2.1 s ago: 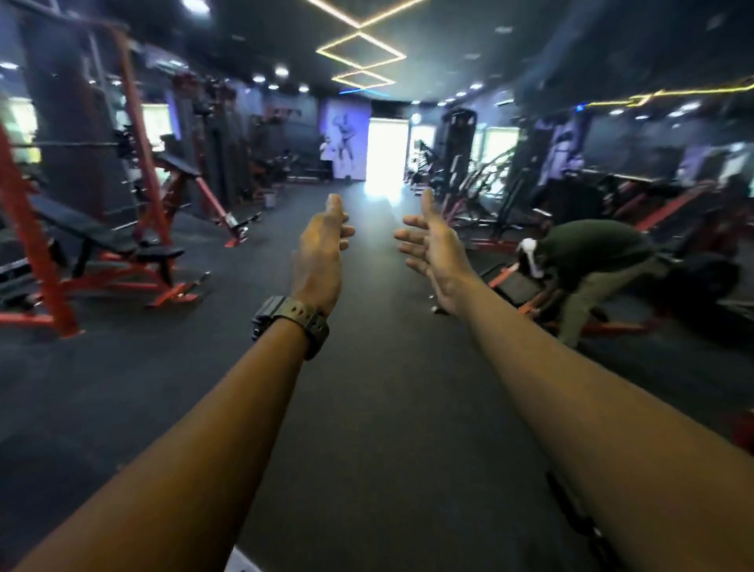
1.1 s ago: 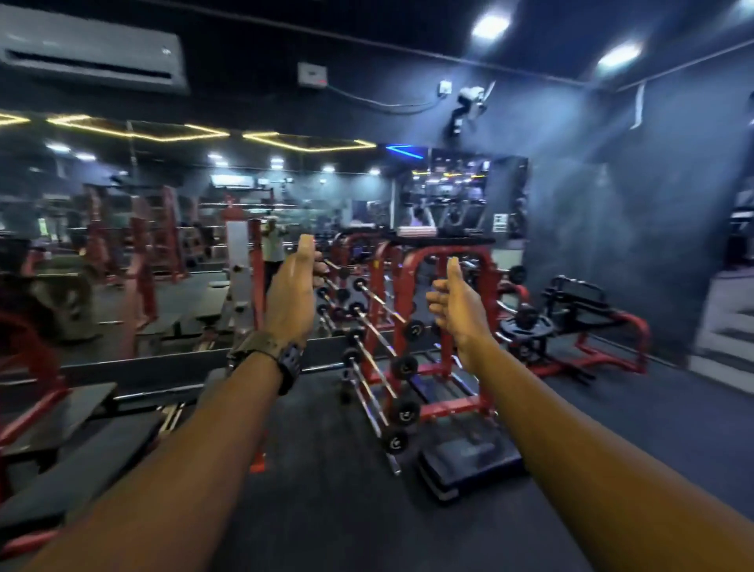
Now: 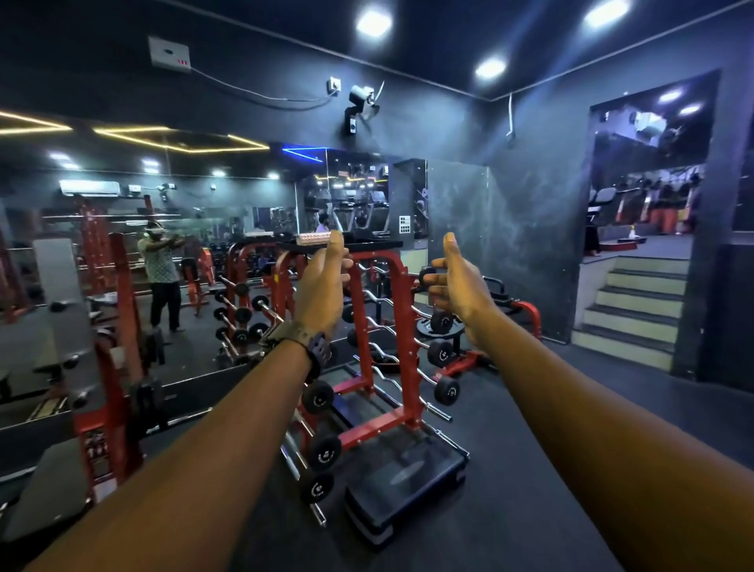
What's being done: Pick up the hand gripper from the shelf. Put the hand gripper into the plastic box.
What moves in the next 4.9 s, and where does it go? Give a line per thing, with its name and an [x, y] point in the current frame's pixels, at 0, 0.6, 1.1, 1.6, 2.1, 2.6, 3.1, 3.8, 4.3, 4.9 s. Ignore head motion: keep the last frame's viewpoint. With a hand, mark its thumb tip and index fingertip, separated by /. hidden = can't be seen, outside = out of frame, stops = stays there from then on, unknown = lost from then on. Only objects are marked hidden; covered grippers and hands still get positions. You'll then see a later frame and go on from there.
black and grey hand gripper: hidden hidden hidden [372, 239] [372, 239] [376, 235] [374, 227] [346, 212] [291, 216] [279, 231]
left hand: [340, 228]/[358, 248] [348, 225]/[357, 235] [363, 227]/[368, 232] [375, 222]/[379, 228] [367, 214]/[371, 222] [374, 236]/[377, 235] [376, 228]/[374, 231] [340, 201]/[340, 206] [289, 198]/[290, 206] [295, 199]/[292, 210]
right hand: [449, 234]/[425, 262] [412, 225]/[402, 244] [401, 222]/[395, 235] [402, 221]/[396, 232] [384, 214]/[380, 224] [381, 209]/[377, 220] [381, 205]/[377, 217] [355, 195]/[347, 206] [300, 193]/[287, 203] [277, 193]/[276, 211]

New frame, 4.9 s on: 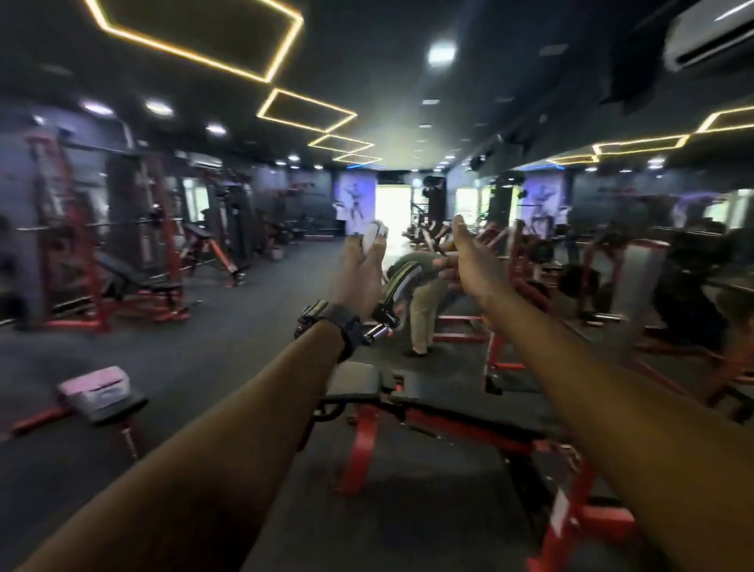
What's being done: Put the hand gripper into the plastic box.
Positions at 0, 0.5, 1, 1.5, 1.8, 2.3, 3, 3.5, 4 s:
black and grey hand gripper: [384, 289] [134, 349] [88, 337] [86, 315] [87, 303] [95, 307] [87, 328] [106, 376] [105, 392]
left hand: [383, 234]/[376, 256] [113, 308]/[112, 324] [77, 308]/[80, 313] [75, 291]/[81, 293] [77, 282]/[80, 286] [90, 288]/[91, 292] [92, 319]/[93, 320] [107, 373]/[112, 373] [109, 388]/[116, 384]
right hand: [456, 214]/[437, 254] [181, 278]/[177, 302] [131, 280]/[126, 300] [110, 271]/[107, 287] [110, 266]/[109, 280] [110, 276]/[109, 288] [87, 304]/[88, 315] [106, 359]/[107, 363] [111, 377]/[109, 379]

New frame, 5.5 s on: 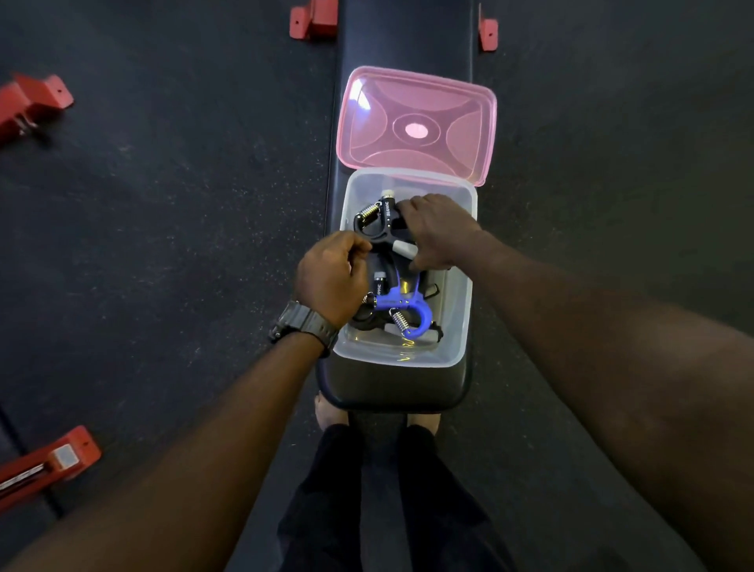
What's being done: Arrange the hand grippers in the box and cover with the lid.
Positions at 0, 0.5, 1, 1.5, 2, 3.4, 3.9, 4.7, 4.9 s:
black and grey hand gripper: [377, 318] [377, 318] [377, 318] [377, 318] [377, 318] [394, 318] [388, 312] stops
black and grey hand gripper: [386, 230] [402, 232] stops
blue and black hand gripper: [403, 307] [403, 308] [388, 302] [439, 55] [420, 125] [427, 137] [424, 123] [424, 120] [430, 98]
left hand: [356, 255]/[365, 249] [356, 256]/[366, 251] [359, 258]/[369, 254] [357, 196]/[365, 200] [361, 194]/[367, 197] [379, 320]/[387, 299] [405, 194]/[403, 180] [407, 55]/[406, 94] [405, 12]/[407, 67]
right hand: [414, 272]/[409, 215] [433, 300]/[414, 288] [406, 307]/[407, 299] [440, 101]/[442, 90] [419, 153]/[434, 138] [415, 251]/[415, 240] [421, 148]/[439, 139] [431, 141]/[453, 111] [439, 129]/[465, 98]

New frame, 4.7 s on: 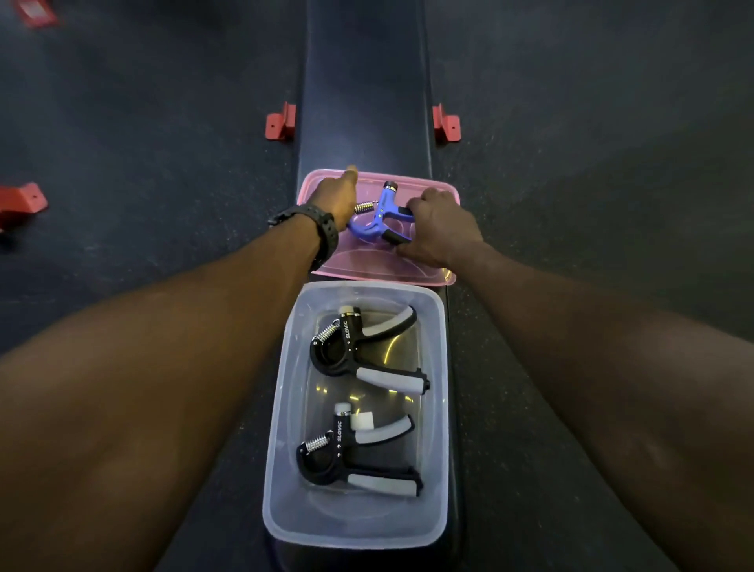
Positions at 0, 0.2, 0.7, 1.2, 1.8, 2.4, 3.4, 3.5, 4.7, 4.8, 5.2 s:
blue and black hand gripper: [384, 219] [384, 203] [350, 431] [356, 453] [356, 461] [356, 461] [356, 461] [356, 461] hidden hidden hidden
pink plastic lid: [377, 230] [377, 230] [377, 230] [377, 230] [377, 230] [380, 227] [372, 152] [369, 140] [364, 396] stops
left hand: [355, 164]/[360, 199] [340, 130]/[348, 180] [318, 430]/[309, 432] [320, 500]/[321, 482] [298, 304]/[305, 309] [348, 187]/[343, 201] [362, 14]/[347, 93] [346, 72]/[336, 94] [299, 417]/[285, 384] [293, 414]/[285, 383] [291, 410]/[285, 384]
right hand: [390, 244]/[412, 211] [392, 238]/[419, 204] [368, 505]/[394, 430] [378, 496]/[383, 438] [352, 366]/[379, 338] [470, 205]/[470, 204] [421, 95]/[414, 69] [386, 119]/[381, 88] [430, 416]/[448, 379] stops

